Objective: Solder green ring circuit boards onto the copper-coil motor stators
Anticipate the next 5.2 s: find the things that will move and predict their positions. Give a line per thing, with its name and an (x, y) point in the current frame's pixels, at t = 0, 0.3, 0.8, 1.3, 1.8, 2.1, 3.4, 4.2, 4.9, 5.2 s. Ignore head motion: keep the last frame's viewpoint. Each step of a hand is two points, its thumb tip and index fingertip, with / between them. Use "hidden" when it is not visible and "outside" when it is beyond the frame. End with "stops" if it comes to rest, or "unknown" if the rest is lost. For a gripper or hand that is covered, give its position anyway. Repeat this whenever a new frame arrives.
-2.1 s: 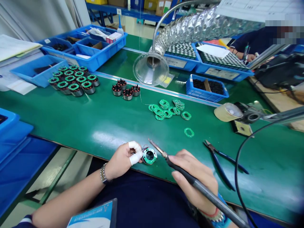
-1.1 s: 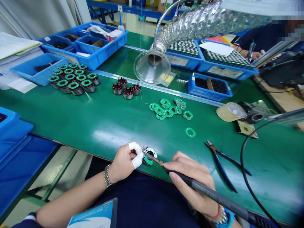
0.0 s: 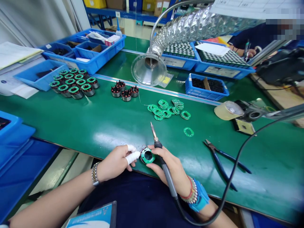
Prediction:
soldering iron: (165, 168) (165, 169) (165, 169) (165, 170) (169, 168) (170, 167) (168, 168) (209, 160) (209, 149) (196, 139)
motor stator with green ring board fitted: (148, 156) (148, 156) (147, 155) (149, 154) (150, 156) (151, 156) (148, 156) (84, 87) hidden hidden
copper-coil motor stator: (116, 91) (116, 91) (116, 91) (116, 91) (116, 91) (116, 91) (116, 91) (116, 91) (112, 92) (115, 119)
left hand: (141, 155)/(137, 162) (143, 153)/(139, 161) (135, 159)/(142, 153) (138, 164)/(144, 156) (137, 154)/(141, 147) (141, 150)/(148, 148) (150, 167)/(145, 143) (98, 95)/(95, 86) (115, 98)/(116, 91) (117, 125)/(116, 121)
right hand: (149, 164)/(150, 152) (150, 164)/(150, 153) (149, 164)/(150, 154) (149, 163)/(151, 153) (152, 166)/(156, 151) (153, 163)/(154, 151) (151, 164)/(156, 150) (188, 150)/(199, 140) (197, 144)/(201, 135) (190, 136)/(190, 127)

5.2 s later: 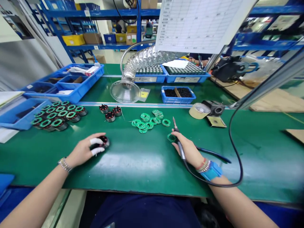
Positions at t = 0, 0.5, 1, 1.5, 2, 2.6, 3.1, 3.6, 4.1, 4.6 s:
soldering iron: (180, 144) (169, 168) (159, 176) (165, 172) (171, 172) (176, 171) (174, 177) (191, 172) stops
copper-coil motor stator: (103, 142) (123, 161) (130, 168) (132, 174) (132, 172) (137, 171) (137, 168) stops
green ring circuit board: (172, 137) (159, 157) (160, 158) (160, 158) (160, 158) (161, 156) (156, 161) stops
left hand: (106, 147)/(105, 144) (122, 175)/(116, 148) (135, 181)/(130, 157) (138, 185)/(138, 160) (136, 183)/(137, 159) (141, 180)/(140, 161) (139, 176)/(140, 159) stops
right hand: (175, 142)/(172, 134) (159, 163)/(158, 152) (146, 170)/(143, 160) (152, 167)/(151, 156) (158, 167)/(157, 156) (163, 166)/(161, 156) (163, 167)/(158, 161) (176, 169)/(171, 166) stops

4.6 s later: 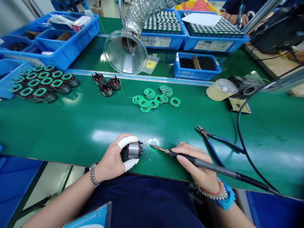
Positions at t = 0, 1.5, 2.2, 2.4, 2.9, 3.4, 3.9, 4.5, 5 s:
soldering iron: (196, 162) (178, 161) (157, 157) (147, 160) (148, 158) (147, 158) (149, 160) stops
green ring circuit board: (153, 144) (153, 147) (139, 152) (133, 154) (135, 155) (136, 155) (138, 154) stops
left hand: (136, 158)/(138, 141) (140, 162)/(138, 142) stops
right hand: (178, 157)/(172, 153) (157, 149)/(159, 136) (135, 163)/(139, 139) (128, 166)/(133, 142) (130, 167)/(131, 141) (132, 168)/(130, 142) (136, 163)/(133, 142) (138, 161)/(136, 141) (138, 161)/(138, 140)

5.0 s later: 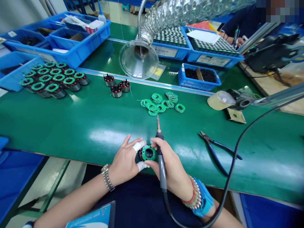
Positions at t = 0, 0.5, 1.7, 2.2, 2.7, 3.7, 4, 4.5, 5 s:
soldering iron: (161, 161) (164, 163) (162, 169) (164, 169) (168, 165) (174, 158) (171, 155) (171, 153) (169, 151)
right hand: (148, 160)/(151, 140) (147, 162)/(152, 142) (149, 160)/(150, 146) (148, 161)/(152, 145) (149, 163)/(154, 145) (162, 152)/(159, 145) (159, 149)/(158, 144) (159, 146)/(157, 141) (158, 146)/(158, 137)

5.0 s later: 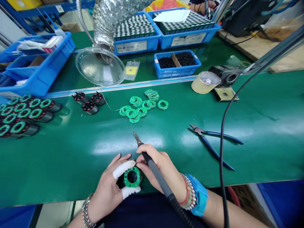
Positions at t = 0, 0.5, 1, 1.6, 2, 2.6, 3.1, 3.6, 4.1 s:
soldering iron: (153, 167) (159, 187) (152, 190) (153, 202) (177, 203) (176, 204) (150, 191) stops
copper-coil motor stator: (131, 178) (129, 181) (129, 182) (127, 184) (131, 180) (131, 180) (129, 182) (130, 179) (130, 178)
green ring circuit board: (132, 177) (130, 180) (130, 181) (128, 183) (132, 179) (132, 178) (130, 181) (130, 178) (130, 177)
left hand: (138, 188)/(135, 163) (126, 189)/(125, 159) (128, 179)/(126, 178) (124, 176)/(124, 178) (127, 175)/(125, 177) (127, 174)/(124, 177) (127, 174)/(125, 174) (122, 170)/(124, 172) (127, 185)/(125, 182)
right hand: (141, 162)/(137, 154) (139, 188)/(136, 169) (135, 190)/(130, 173) (138, 190)/(129, 196) (156, 192)/(144, 191) (156, 192)/(142, 192) (134, 192)/(123, 178) (134, 189)/(125, 177) (134, 187)/(127, 172)

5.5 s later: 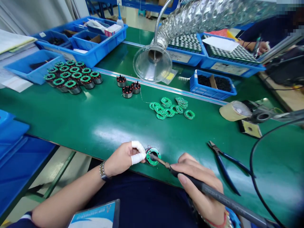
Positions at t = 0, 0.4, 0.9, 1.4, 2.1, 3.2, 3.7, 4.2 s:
soldering iron: (202, 187) (201, 188) (200, 189) (206, 188) (174, 174) stops
left hand: (147, 157)/(144, 157) (146, 156)/(144, 156) (146, 157)/(144, 157) (146, 156)/(144, 157) (149, 156)/(145, 162) (144, 167)/(152, 158) (145, 154)/(149, 153) (147, 157)/(140, 160)
right hand: (181, 177)/(171, 171) (181, 177)/(169, 171) (181, 178)/(169, 172) (185, 179)/(176, 168) (157, 165)/(159, 153) (159, 164)/(160, 152) (158, 169)/(162, 153) (158, 169)/(161, 154)

